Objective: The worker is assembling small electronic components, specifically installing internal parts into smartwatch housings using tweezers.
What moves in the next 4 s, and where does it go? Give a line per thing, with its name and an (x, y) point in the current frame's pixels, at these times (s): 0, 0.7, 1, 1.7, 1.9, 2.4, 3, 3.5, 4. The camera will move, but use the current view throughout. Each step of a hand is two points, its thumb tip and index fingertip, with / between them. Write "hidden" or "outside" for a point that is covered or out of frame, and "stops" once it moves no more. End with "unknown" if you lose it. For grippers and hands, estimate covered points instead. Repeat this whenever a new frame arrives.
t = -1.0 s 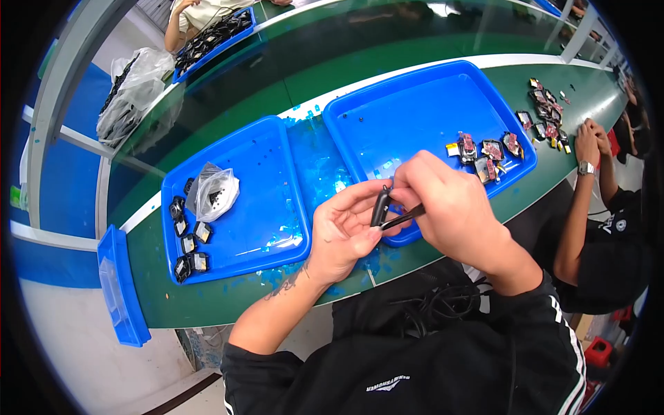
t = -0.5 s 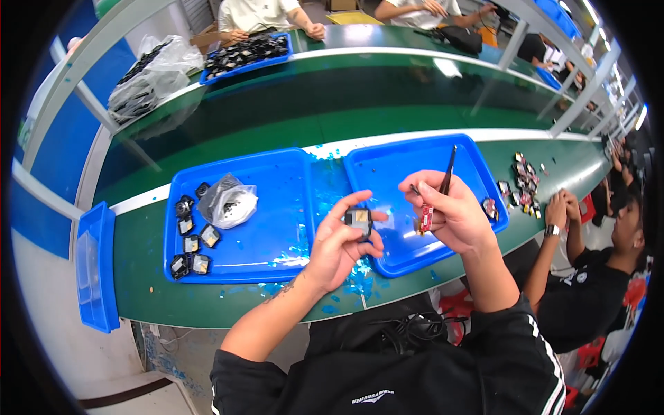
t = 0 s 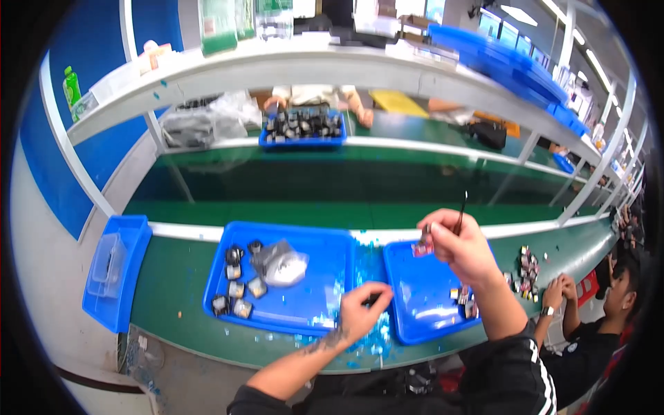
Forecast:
black tweezers: (461, 216) outside outside outside outside (479, 100) (503, 280) (468, 286) (475, 286)
black smartwatch housing: (371, 300) hidden hidden hidden hidden hidden (384, 308) (383, 303) (412, 315)
red circuit board with battery: (423, 247) outside (399, 10) (383, 38) outside hidden hidden hidden hidden
left hand: (391, 298)/(389, 292) (408, 342)/(410, 330) (406, 342)/(406, 334) (407, 342)/(407, 336) (407, 342)/(407, 336) (410, 343)/(415, 330) (383, 308)/(389, 289) (383, 308)/(387, 287) (408, 315)/(417, 304)
right hand: (432, 231)/(421, 231) outside/(394, 1) (404, 33)/(412, 31) (389, 32)/(387, 30) outside outside (493, 285)/(493, 280) (460, 300)/(463, 284) (463, 301)/(468, 294)

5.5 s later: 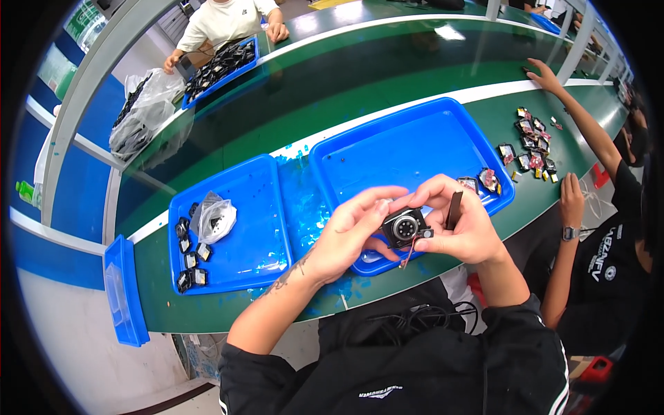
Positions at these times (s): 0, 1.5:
black tweezers: (453, 211) (493, 214)
black smartwatch housing: (405, 226) (356, 207)
red circuit board with yellow-edged battery: (417, 240) (428, 231)
left hand: (387, 203)/(405, 193) (347, 199)/(353, 186)
right hand: (417, 243)/(416, 207) (462, 223)/(468, 214)

